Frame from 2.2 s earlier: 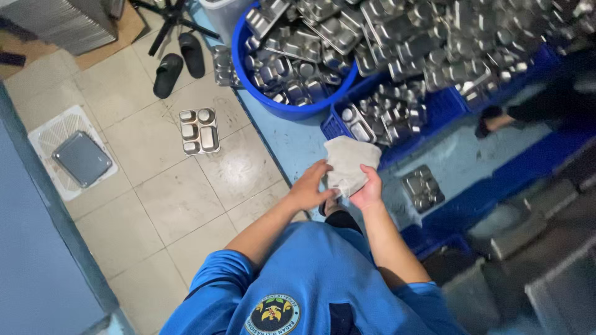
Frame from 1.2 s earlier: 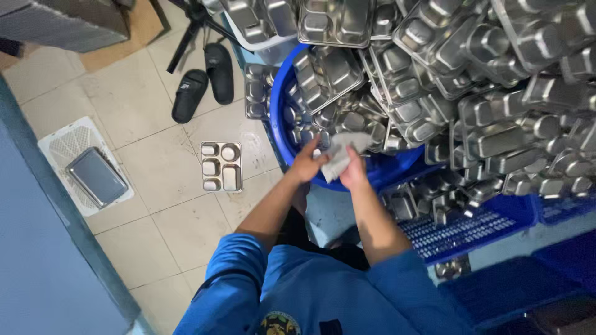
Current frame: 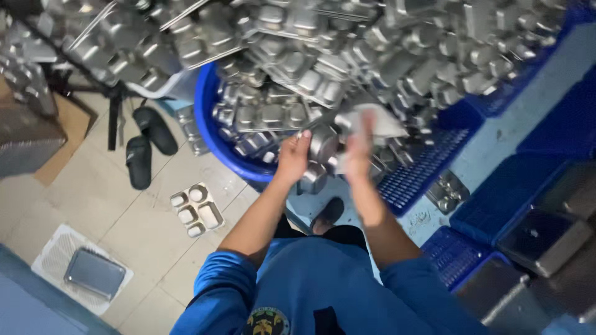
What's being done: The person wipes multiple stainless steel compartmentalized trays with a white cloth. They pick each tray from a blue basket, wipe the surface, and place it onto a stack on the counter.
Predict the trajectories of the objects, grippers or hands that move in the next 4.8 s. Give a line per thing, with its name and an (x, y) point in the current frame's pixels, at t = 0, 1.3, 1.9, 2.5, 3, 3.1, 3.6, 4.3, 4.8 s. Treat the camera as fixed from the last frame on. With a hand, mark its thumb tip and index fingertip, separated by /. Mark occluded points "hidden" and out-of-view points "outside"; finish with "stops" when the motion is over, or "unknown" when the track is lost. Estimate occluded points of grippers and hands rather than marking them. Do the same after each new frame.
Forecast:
white cloth: (374, 126) (402, 254) (455, 188) (466, 263) outside outside outside outside outside
steel compartment tray: (324, 149) (462, 184) (435, 255) (445, 178) outside outside outside outside outside
left hand: (308, 132)/(311, 146) (338, 185)/(349, 160) (336, 243)/(344, 193) (339, 176)/(347, 156) outside/(547, 330) outside outside outside outside
right hand: (352, 135)/(361, 114) (411, 244)/(409, 230) (410, 216)/(447, 186) (478, 272)/(476, 256) outside outside outside outside outside

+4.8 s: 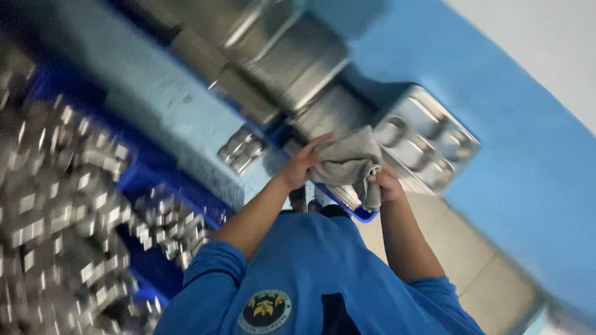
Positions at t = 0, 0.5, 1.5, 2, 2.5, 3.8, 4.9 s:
white cloth: (350, 163) (236, 208) outside outside outside outside outside
left hand: (318, 157)/(329, 140) (225, 213)/(204, 210) outside outside outside outside outside
right hand: (371, 179)/(357, 159) (241, 199)/(228, 187) outside outside outside outside outside

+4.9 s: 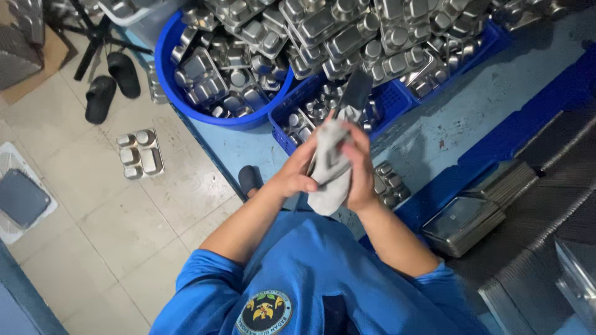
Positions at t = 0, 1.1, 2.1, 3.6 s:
white cloth: (330, 167) (413, 154) (353, 187) (508, 238)
steel compartment tray: (343, 116) (327, 118) (316, 113) (433, 144)
left hand: (312, 188)/(333, 121) (283, 175)/(315, 107) (291, 157)/(309, 91) (362, 140)/(386, 134)
right hand: (330, 165)/(350, 129) (442, 150)/(426, 117) (359, 159)/(355, 147) (488, 235)/(547, 247)

